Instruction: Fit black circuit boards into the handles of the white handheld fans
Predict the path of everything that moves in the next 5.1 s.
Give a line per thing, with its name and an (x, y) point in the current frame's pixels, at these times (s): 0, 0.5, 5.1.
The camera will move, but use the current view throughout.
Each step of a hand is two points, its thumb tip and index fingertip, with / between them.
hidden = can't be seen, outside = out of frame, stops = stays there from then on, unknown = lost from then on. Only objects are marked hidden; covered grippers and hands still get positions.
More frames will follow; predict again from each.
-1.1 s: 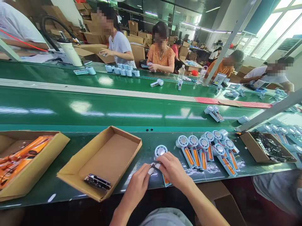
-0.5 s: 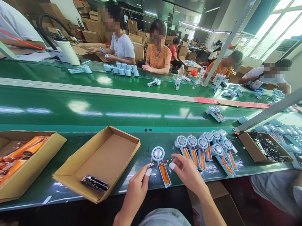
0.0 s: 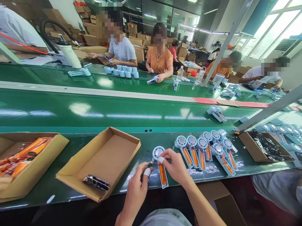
white handheld fan: (161, 164) (161, 164) (157, 171)
left hand: (146, 171)/(149, 165) (152, 169)/(156, 168) unknown
right hand: (160, 160)/(157, 158) (160, 168)/(152, 163) (155, 167)/(154, 169)

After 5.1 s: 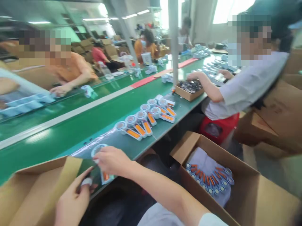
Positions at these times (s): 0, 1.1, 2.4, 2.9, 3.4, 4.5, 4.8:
white handheld fan: (102, 163) (81, 163) (81, 165) (79, 165) (75, 165) (85, 169) (78, 170)
black circuit board: hidden (81, 172) (74, 170) (78, 168) (76, 177) (93, 157) (99, 154)
right hand: (99, 162)/(97, 164) (96, 158)/(86, 165) (90, 161)/(84, 165) (89, 161)/(87, 164) (89, 154)/(88, 156) (92, 164)/(94, 156) (105, 155)/(101, 154)

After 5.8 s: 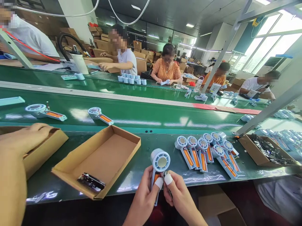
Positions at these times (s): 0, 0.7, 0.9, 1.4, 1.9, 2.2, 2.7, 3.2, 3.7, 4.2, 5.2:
white handheld fan: (158, 173) (155, 165) (154, 164) (162, 149) (159, 148) stops
black circuit board: (167, 186) (159, 173) (156, 175) (163, 155) stops
white handheld fan: (185, 151) (185, 151) (185, 151) (185, 151) (182, 151) (176, 163) (176, 164) (176, 164) (180, 168) (176, 167) (174, 172)
black circuit board: (93, 181) (93, 181) (93, 181) (98, 176) (103, 171) (118, 146) (165, 182) (165, 159) (160, 163) (165, 175) (162, 173)
left hand: (161, 177)/(159, 167) (157, 170)/(153, 162) (155, 166)/(156, 162) unknown
right hand: (165, 174)/(164, 187) (161, 187)/(158, 164) (160, 187)/(159, 163) (163, 162)/(162, 147) (189, 160)/(184, 157) (179, 172)/(177, 169) (177, 162)/(172, 162) (178, 164)/(172, 164) (180, 166)/(176, 166) (178, 171)/(171, 171) (173, 172)/(168, 173)

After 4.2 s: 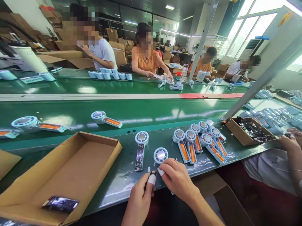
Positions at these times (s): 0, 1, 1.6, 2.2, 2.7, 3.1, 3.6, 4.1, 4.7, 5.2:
white handheld fan: (163, 165) (159, 172) (159, 172) (156, 173) (155, 173) (155, 173) (156, 174) (157, 173) stops
black circuit board: (153, 175) (149, 174) (151, 174) (148, 173) (147, 173) (148, 172) (145, 183) (142, 182) (149, 173) (148, 175)
left hand: (153, 177)/(155, 183) (152, 174)/(152, 186) (148, 177)/(152, 185) (145, 179)/(149, 167) (144, 178)/(151, 175) (152, 173)/(155, 175) (147, 181)/(150, 171) (148, 179)/(153, 174) (144, 182)/(154, 168) (142, 181)/(152, 165)
right hand: (165, 169)/(158, 171) (161, 171)/(154, 174) (159, 169)/(151, 170) (170, 168)/(163, 168) (157, 171)/(148, 172) (156, 174)/(149, 175) (158, 169)/(153, 174) (155, 170)/(149, 173) (166, 169)/(163, 167) (156, 165)/(156, 161)

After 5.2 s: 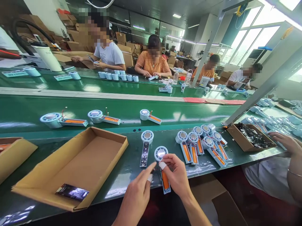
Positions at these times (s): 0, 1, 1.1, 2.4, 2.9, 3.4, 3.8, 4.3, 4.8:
white handheld fan: (163, 167) (163, 165) (163, 166) (157, 174) (153, 175) (156, 181) (158, 178) (155, 175) (153, 171)
black circuit board: (152, 172) (154, 170) (155, 168) (170, 168) (169, 169) (157, 189) (166, 189) (164, 185) (159, 178)
left hand: (146, 178)/(156, 164) (151, 176)/(156, 167) (151, 175)/(157, 167) (155, 174)/(157, 167) (156, 171)/(157, 165) (155, 175)/(161, 173) (159, 180)/(161, 165) (154, 175)/(157, 169) (154, 172)/(149, 161)
right hand: (161, 163)/(160, 159) (161, 166)/(155, 168) (160, 165)/(155, 164) (168, 171)/(168, 164) (173, 170)/(170, 174) (154, 190)/(163, 207) (163, 174)/(167, 198) (164, 191)/(162, 177) (163, 185)/(160, 165)

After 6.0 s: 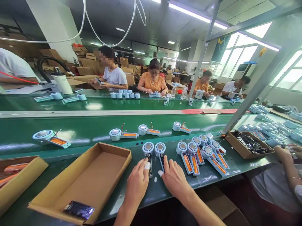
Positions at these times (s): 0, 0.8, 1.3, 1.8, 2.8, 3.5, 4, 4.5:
white handheld fan: (148, 158) (163, 128) (186, 117) (196, 120) stops
black circuit board: (149, 164) (168, 133) (185, 128) (199, 123) stops
white handheld fan: (162, 158) (165, 125) (191, 116) (200, 119) stops
black circuit board: (163, 163) hidden hidden (203, 121) stops
white handheld fan: (181, 128) (181, 128) (181, 128) (168, 123) (149, 125) (181, 159) stops
white handheld fan: (148, 131) (148, 131) (148, 131) (148, 131) (143, 129) (169, 160) stops
white handheld fan: (123, 134) (123, 134) (123, 134) (123, 134) (137, 132) (161, 161) (159, 162) (159, 162)
black circuit board: (79, 210) (79, 210) (79, 210) (79, 210) (79, 210) (79, 210) (86, 209) hidden
left hand: (147, 165)/(151, 160) (142, 170)/(145, 163) unknown
right hand: (166, 170)/(165, 157) (170, 137)/(172, 136) (189, 124)/(190, 121) (167, 133)/(167, 131) (144, 134)/(146, 130) (165, 178)/(171, 162) (177, 167)/(178, 153) (173, 173)/(168, 167)

